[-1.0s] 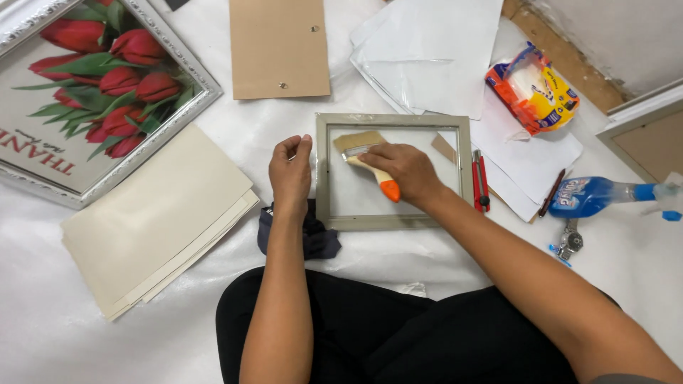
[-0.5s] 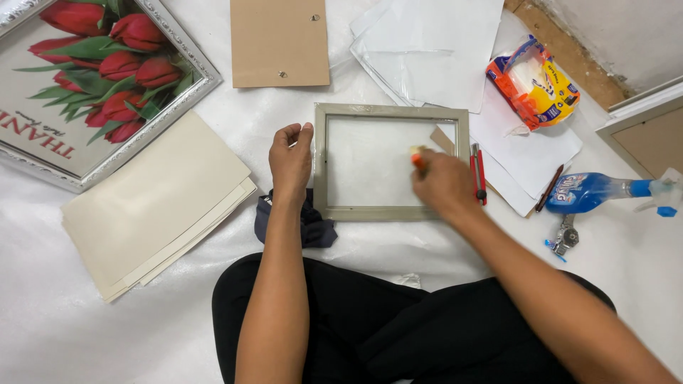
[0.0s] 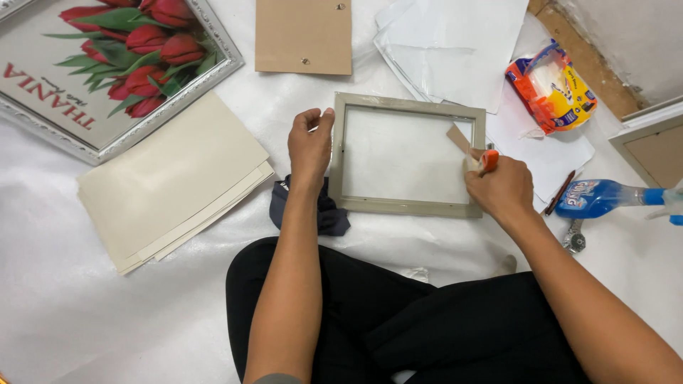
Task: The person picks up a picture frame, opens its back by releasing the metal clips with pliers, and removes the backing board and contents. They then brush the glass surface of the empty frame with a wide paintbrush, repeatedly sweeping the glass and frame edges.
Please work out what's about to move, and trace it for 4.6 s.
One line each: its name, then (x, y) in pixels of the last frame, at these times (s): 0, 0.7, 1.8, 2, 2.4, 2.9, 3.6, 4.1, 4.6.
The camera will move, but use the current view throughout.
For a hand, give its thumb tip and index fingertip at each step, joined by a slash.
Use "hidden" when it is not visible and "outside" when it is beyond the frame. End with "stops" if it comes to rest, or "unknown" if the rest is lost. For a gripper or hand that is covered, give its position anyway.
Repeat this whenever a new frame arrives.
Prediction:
wide paintbrush with orange-tipped handle: (479, 162) (469, 167) (383, 124) (421, 130) (477, 126) (390, 168) (488, 176) (411, 257) (416, 271)
left hand: (331, 112)/(318, 114) (333, 112)/(319, 115) (349, 116)/(329, 117) (350, 117)/(330, 117) (353, 116)/(331, 118) (355, 119)/(331, 120) (351, 128)/(321, 125) (343, 130)/(318, 126) (347, 139)/(323, 134)
right hand: (472, 180)/(467, 156) (465, 175)/(465, 158) (374, 138)/(375, 115) (418, 131)/(425, 113) (463, 128)/(473, 116) (389, 169)/(388, 146) (476, 192)/(480, 186) (395, 261)/(396, 246) (392, 235)/(391, 231)

